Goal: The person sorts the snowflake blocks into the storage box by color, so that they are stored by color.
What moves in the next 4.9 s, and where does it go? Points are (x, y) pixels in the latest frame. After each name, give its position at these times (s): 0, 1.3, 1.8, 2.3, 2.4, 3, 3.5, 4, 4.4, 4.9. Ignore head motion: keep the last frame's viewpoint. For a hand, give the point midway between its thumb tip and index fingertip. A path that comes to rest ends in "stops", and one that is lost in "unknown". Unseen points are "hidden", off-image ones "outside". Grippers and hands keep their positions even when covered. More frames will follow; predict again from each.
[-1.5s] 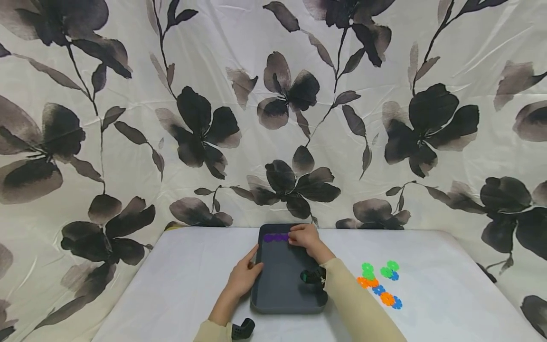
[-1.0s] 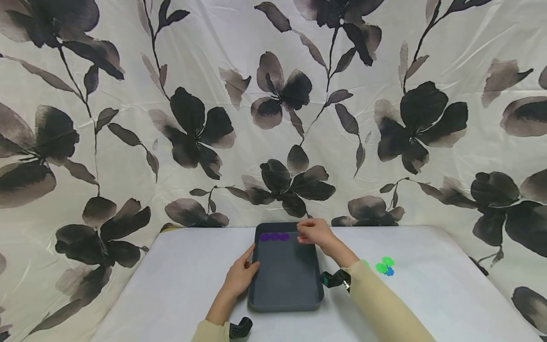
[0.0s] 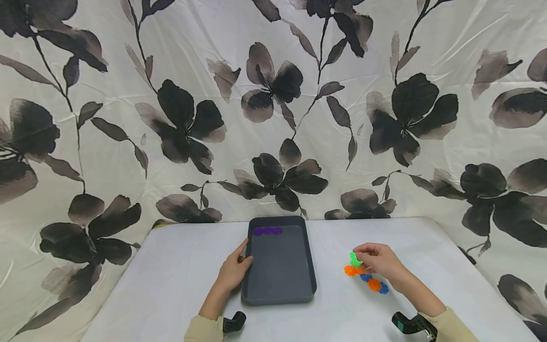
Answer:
green snowflake block: (379, 253) (379, 253) (378, 252) (377, 251) (377, 251) (375, 245) (346, 225) (320, 226) (302, 227) (284, 231)
right hand: (346, 251) (373, 249) (372, 251) (370, 250) (369, 250) (369, 240) (339, 221) (314, 222) (297, 222) (279, 226)

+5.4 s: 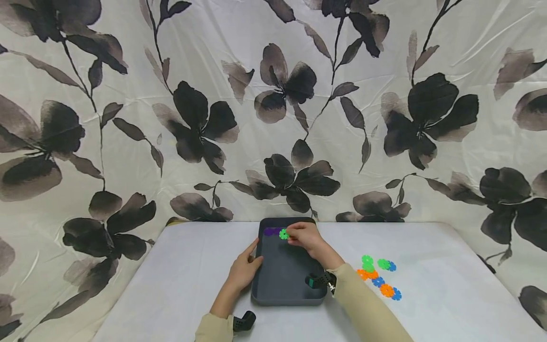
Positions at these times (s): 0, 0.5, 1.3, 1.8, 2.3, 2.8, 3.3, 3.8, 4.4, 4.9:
green snowflake block: (284, 234) (277, 236) (269, 242) stops
right hand: (278, 229) (271, 231) (264, 236) (263, 237) (262, 238) (261, 239) (262, 240) (263, 240) (262, 234) (279, 228)

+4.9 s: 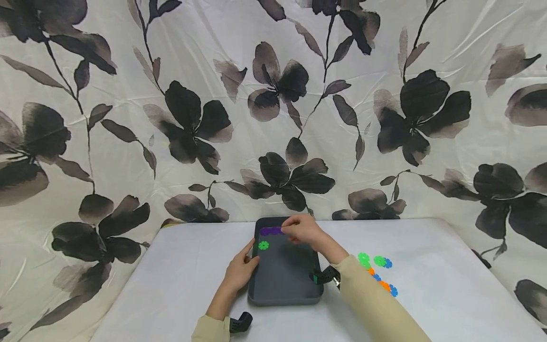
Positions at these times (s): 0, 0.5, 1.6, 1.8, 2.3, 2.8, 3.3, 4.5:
green snowflake block: (365, 263) (365, 263) (365, 263) (365, 263) (363, 263) (362, 262) (362, 262) (331, 248)
right hand: (274, 228) (303, 233) (361, 257) (360, 259) (356, 262) (353, 263) (352, 262) (323, 239)

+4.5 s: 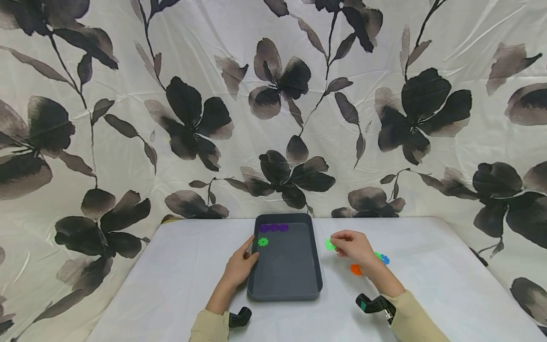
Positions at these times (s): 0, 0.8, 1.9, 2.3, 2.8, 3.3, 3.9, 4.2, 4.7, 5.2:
green snowflake block: (331, 245) (298, 234) (279, 236) (276, 236) (276, 231) (275, 237) (275, 240) stops
right hand: (322, 237) (291, 228) (273, 230) (270, 230) (270, 225) (269, 231) (268, 234) stops

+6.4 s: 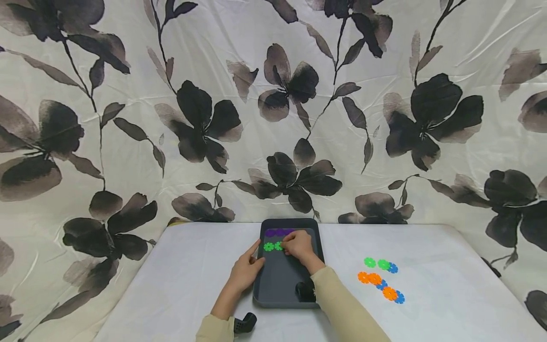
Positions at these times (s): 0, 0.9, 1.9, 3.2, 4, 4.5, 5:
green snowflake block: (369, 262) (369, 262) (369, 262) (366, 260) (364, 259) (354, 253) (336, 236)
right hand: (274, 242) (273, 235) (325, 235) (357, 259) (352, 258) (345, 247) (329, 230)

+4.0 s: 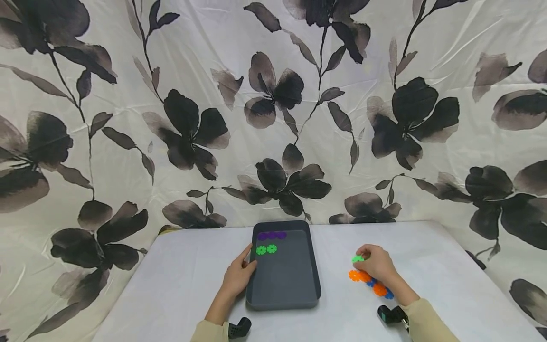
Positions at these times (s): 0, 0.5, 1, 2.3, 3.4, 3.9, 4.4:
green snowflake block: (357, 258) (347, 253) (329, 238) (288, 238) (283, 244) stops
right hand: (346, 259) (338, 248) (321, 232) (281, 234) (276, 240) stops

